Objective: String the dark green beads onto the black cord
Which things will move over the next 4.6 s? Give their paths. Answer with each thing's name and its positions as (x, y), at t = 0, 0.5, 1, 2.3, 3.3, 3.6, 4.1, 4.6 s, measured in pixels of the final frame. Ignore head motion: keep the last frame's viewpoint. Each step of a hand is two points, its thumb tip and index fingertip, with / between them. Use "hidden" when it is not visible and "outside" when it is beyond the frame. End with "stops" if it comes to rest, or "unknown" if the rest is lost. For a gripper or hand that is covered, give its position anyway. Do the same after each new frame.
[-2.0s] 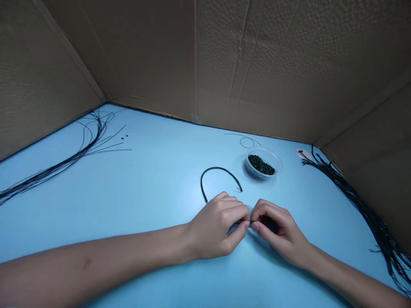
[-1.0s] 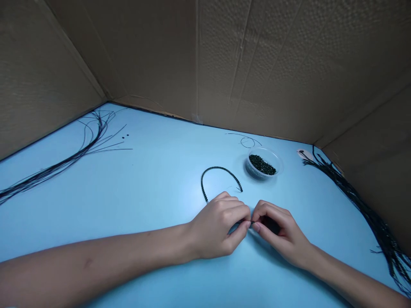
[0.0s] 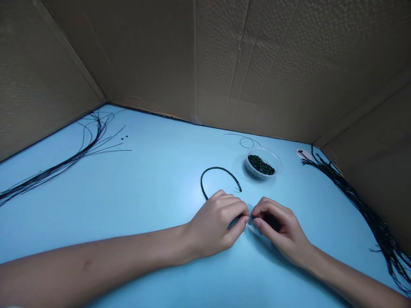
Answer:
black cord strung with dark green beads: (203, 174) (203, 173) (204, 174) (216, 182) (222, 186) (221, 187) (218, 185) (209, 183)
left hand: (246, 218)/(246, 224) (248, 219)/(248, 225) (249, 222)/(246, 227) (248, 224)/(246, 229) (246, 222)/(249, 223) (245, 221)/(246, 224) (238, 217)/(240, 219) (227, 209)/(241, 204)
right hand: (255, 219)/(253, 221) (256, 217)/(255, 225) (255, 219)/(253, 225) (257, 222)/(256, 223) (260, 215)/(260, 221) (261, 214)/(262, 219) (273, 201)/(275, 205) (274, 199)/(276, 204)

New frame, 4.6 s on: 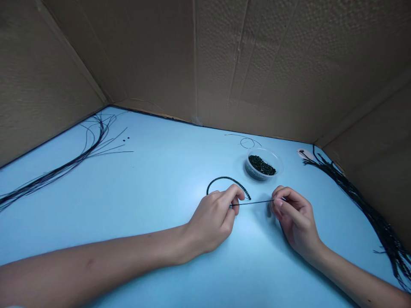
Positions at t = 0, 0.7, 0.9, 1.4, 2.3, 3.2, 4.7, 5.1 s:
black cord strung with dark green beads: (210, 184) (205, 179) (205, 178) (204, 177) stops
dark green bead: hidden hidden hidden hidden hidden (260, 195) (257, 211) (257, 212)
left hand: (228, 210)/(242, 205) (250, 220)/(251, 221) (252, 223)/(251, 227) (250, 223)/(250, 229) (247, 224)/(248, 229) (247, 219)/(248, 224) (246, 215)/(245, 219) (246, 214)/(245, 219)
right hand: (275, 200)/(277, 205) (261, 218)/(261, 224) (258, 225)/(259, 230) (257, 225)/(258, 231) (272, 165)/(272, 163) (266, 197)/(263, 199) (257, 212)/(258, 214) (256, 213)/(258, 214)

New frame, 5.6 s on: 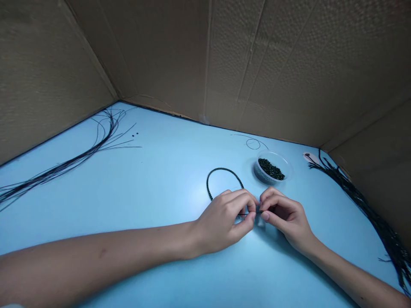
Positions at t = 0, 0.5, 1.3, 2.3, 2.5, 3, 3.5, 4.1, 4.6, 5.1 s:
black cord strung with dark green beads: (209, 175) (209, 175) (209, 174) (210, 174) (210, 174) (210, 173) (209, 173) (221, 181) (232, 185) (235, 187)
right hand: (262, 213)/(261, 215) (263, 212)/(263, 214) (258, 214)/(257, 217) (260, 213)/(260, 215) (260, 212)/(260, 216) (258, 214)/(258, 218) (261, 211)/(262, 216) (270, 211)/(265, 201) (279, 202)/(279, 208) (294, 187)/(292, 194)

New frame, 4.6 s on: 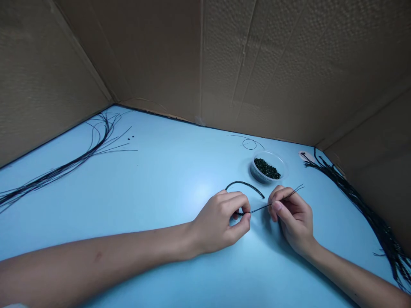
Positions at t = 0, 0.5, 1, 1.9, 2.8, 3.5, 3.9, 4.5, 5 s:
black cord strung with dark green beads: (228, 186) (231, 188) (235, 185) (234, 182) (228, 183) (225, 183) (227, 180) (227, 169) (208, 173)
left hand: (247, 215)/(246, 220) (244, 212)/(250, 212) (248, 208)/(249, 209) (247, 203)/(250, 207) (252, 209)/(252, 215) (249, 218)/(249, 222) (252, 215)/(248, 221) (224, 192)/(225, 198) (256, 210)/(257, 213)
right hand: (274, 201)/(274, 207) (289, 186)/(288, 192) (270, 196)/(266, 202) (270, 194)/(269, 199) (263, 204)/(257, 212) (258, 214)/(262, 224) (264, 210)/(272, 223) (273, 195)/(275, 207) (263, 206)/(262, 215)

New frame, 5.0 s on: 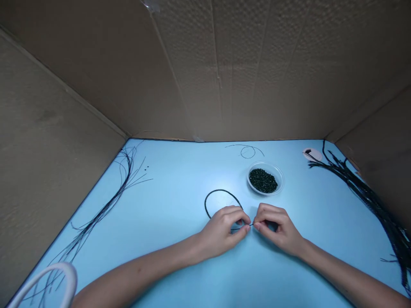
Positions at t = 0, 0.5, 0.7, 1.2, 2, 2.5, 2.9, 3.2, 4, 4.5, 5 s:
dark green bead: hidden hidden hidden hidden hidden hidden hidden (257, 221) (253, 214) (249, 191) (249, 191)
left hand: (249, 227)/(251, 229) (247, 227)/(247, 232) (246, 228)/(246, 234) (245, 229)/(246, 233) (243, 227)/(244, 233) (244, 230)/(244, 235) (243, 229)/(243, 235) (242, 231)/(241, 235) (241, 228)/(241, 233) (239, 220)/(239, 227) (240, 213)/(240, 220)
right hand: (256, 223)/(255, 231) (253, 228)/(252, 235) (252, 229)/(253, 236) (253, 230)/(253, 237) (269, 172)/(268, 176) (259, 164)/(259, 168) (262, 166)/(263, 168) (261, 223)/(259, 224) (260, 214)/(259, 217) (261, 215)/(256, 210) (271, 171)/(270, 173)

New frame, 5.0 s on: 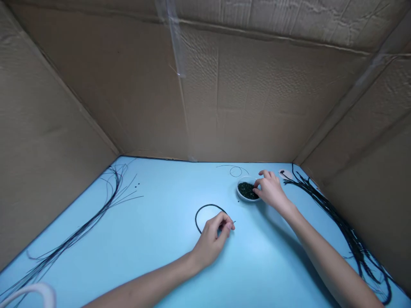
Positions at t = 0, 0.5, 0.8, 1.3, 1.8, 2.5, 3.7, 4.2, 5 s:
black cord strung with dark green beads: (196, 212) (195, 214) (195, 215) (195, 227) (196, 225) (197, 223) (196, 222) (195, 224) (194, 218)
left hand: (232, 222)/(232, 230) (232, 221)/(231, 228) (234, 222)/(234, 228) (238, 221)/(238, 228) (235, 218)/(237, 224) (235, 217)/(238, 224) (234, 217)/(236, 224) (234, 217)/(237, 223) (231, 215)/(231, 223)
right hand: (256, 186)/(255, 189) (257, 183)/(256, 185) (260, 199)/(258, 200) (246, 221)/(245, 227) (243, 219)/(244, 224) (245, 215)/(246, 223) (242, 218)/(239, 222) stops

